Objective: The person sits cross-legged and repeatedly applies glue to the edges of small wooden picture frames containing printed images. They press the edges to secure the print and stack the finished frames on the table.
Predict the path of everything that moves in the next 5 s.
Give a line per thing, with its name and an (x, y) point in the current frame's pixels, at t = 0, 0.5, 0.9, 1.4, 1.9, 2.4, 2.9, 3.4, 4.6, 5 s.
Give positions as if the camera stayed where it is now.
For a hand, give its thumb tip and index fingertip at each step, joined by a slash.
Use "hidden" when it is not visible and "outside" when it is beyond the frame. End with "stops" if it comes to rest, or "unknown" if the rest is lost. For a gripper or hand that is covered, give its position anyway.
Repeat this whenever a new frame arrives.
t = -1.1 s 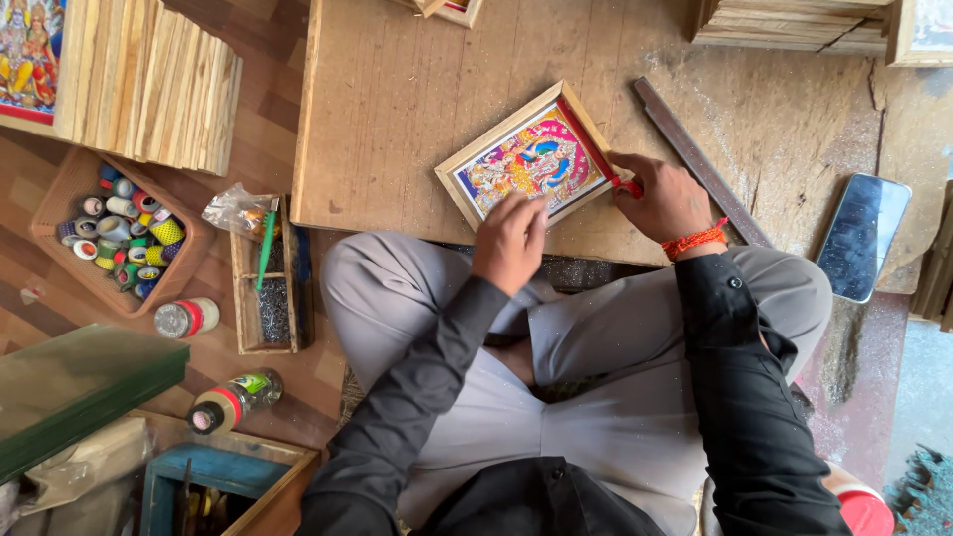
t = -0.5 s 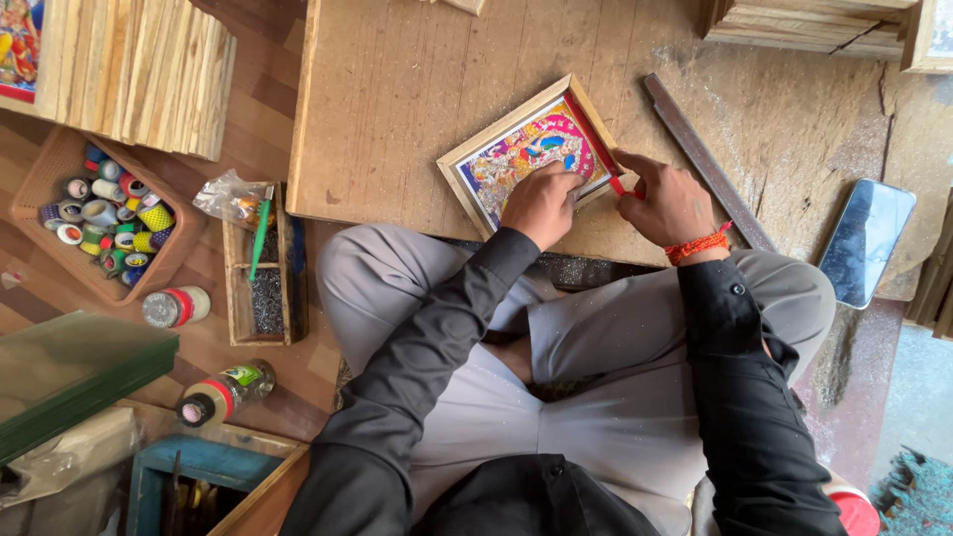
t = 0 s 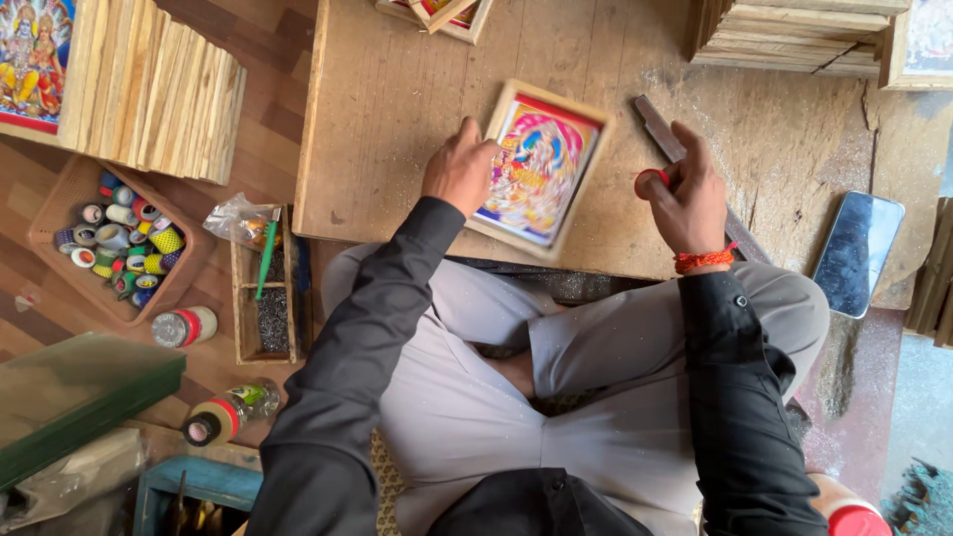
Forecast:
small wooden picture frame with deity print: (536, 168) (525, 184) (532, 191) stops
red tape roll: (651, 183) (637, 180) (615, 190) (634, 230) (630, 231) stops
left hand: (489, 165)/(495, 153) (525, 240)/(529, 232) (605, 213)/(606, 201) (586, 130)/(573, 134) (577, 134)/(573, 137) (579, 135)/(575, 136) (576, 198)/(597, 204) (550, 155)/(577, 144) (584, 213)/(587, 208) (592, 214)/(592, 209)
right hand: (649, 182)/(679, 125) (634, 175)/(658, 126) (610, 194)/(631, 142) (621, 221)/(628, 219) (613, 233)/(609, 215) (612, 233)/(611, 222) (612, 238)/(620, 199) stops

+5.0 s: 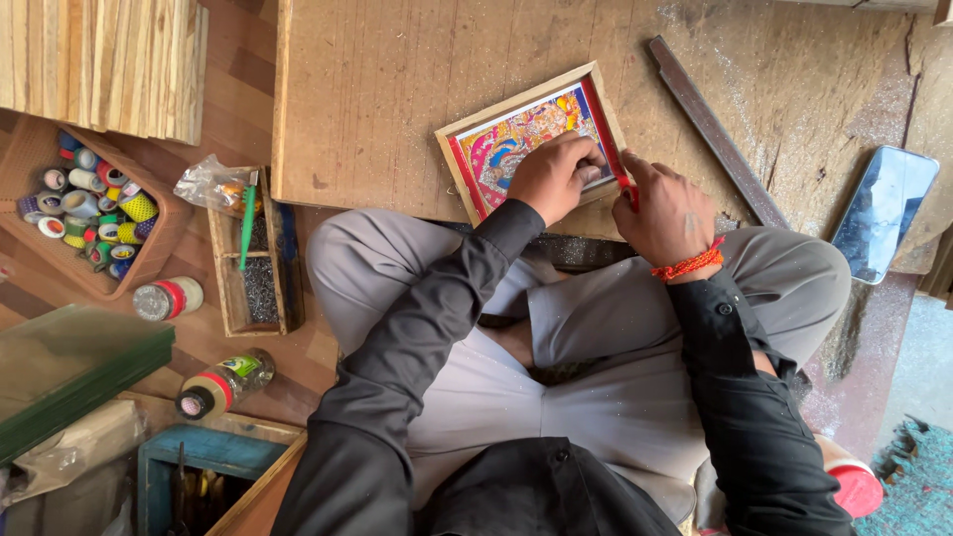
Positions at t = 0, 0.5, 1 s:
red tape roll: (631, 197) (635, 198) (708, 147)
right hand: (625, 199)/(622, 151) (626, 207)/(625, 152) (711, 149)/(768, 94)

